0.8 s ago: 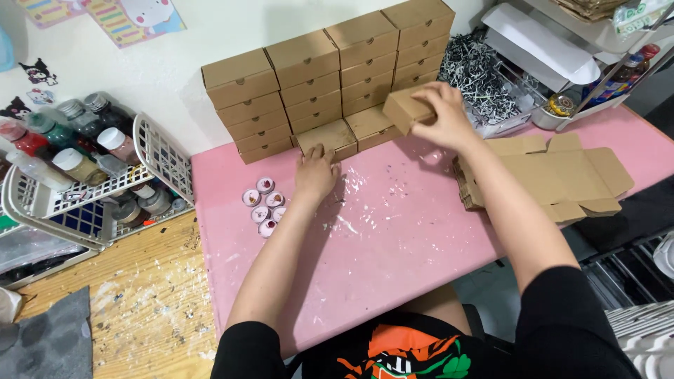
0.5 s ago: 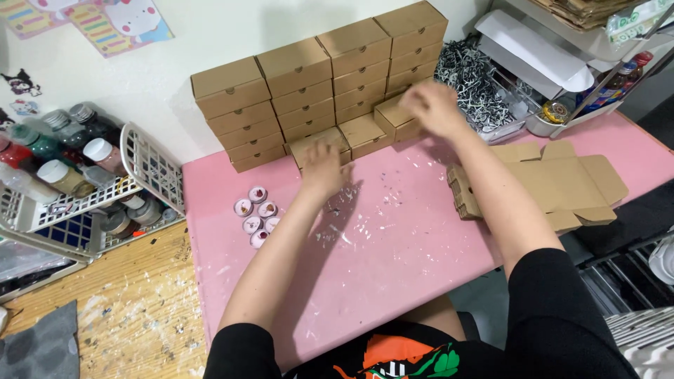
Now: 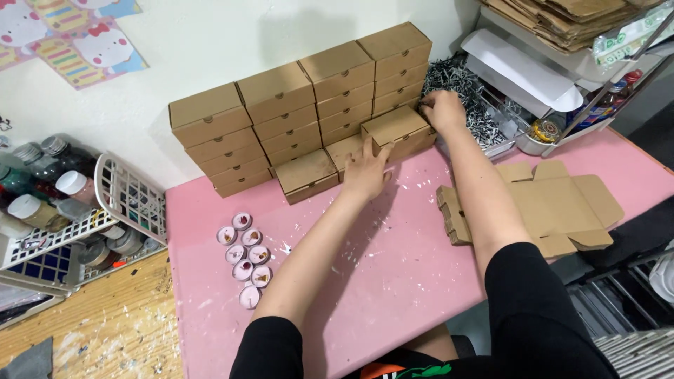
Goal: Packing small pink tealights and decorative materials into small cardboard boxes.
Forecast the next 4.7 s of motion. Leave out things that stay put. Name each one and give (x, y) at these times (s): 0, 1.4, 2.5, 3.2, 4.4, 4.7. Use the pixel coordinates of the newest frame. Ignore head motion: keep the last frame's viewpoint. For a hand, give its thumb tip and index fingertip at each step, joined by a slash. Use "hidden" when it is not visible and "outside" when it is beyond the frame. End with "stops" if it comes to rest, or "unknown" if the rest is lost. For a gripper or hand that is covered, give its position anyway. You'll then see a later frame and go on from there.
foldable brown cardboard box blank: (537, 207) (529, 219) (332, 219) (354, 248) (358, 220) (350, 224)
left hand: (390, 173)/(391, 142) (438, 247)/(451, 231) (344, 261)/(307, 204) (333, 257)/(312, 208) (344, 246)/(336, 226) (341, 248)/(338, 231)
right hand: (424, 107)/(423, 100) (465, 196)/(470, 194) (361, 270)/(353, 263) (391, 250)/(387, 202) (372, 240)/(371, 235) (372, 242)/(372, 232)

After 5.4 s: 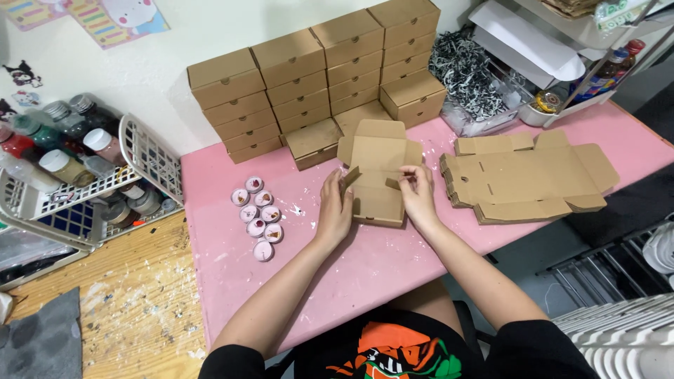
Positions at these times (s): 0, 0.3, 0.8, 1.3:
foldable brown cardboard box blank: (377, 177) (398, 171) (439, 122) (439, 122)
left hand: (351, 191)/(339, 170) (368, 173)/(361, 150) (461, 102)/(462, 88) (494, 110)/(498, 54)
right hand: (401, 178)/(402, 170) (486, 110)/(509, 85) (502, 95)/(504, 91) (498, 88)/(501, 76)

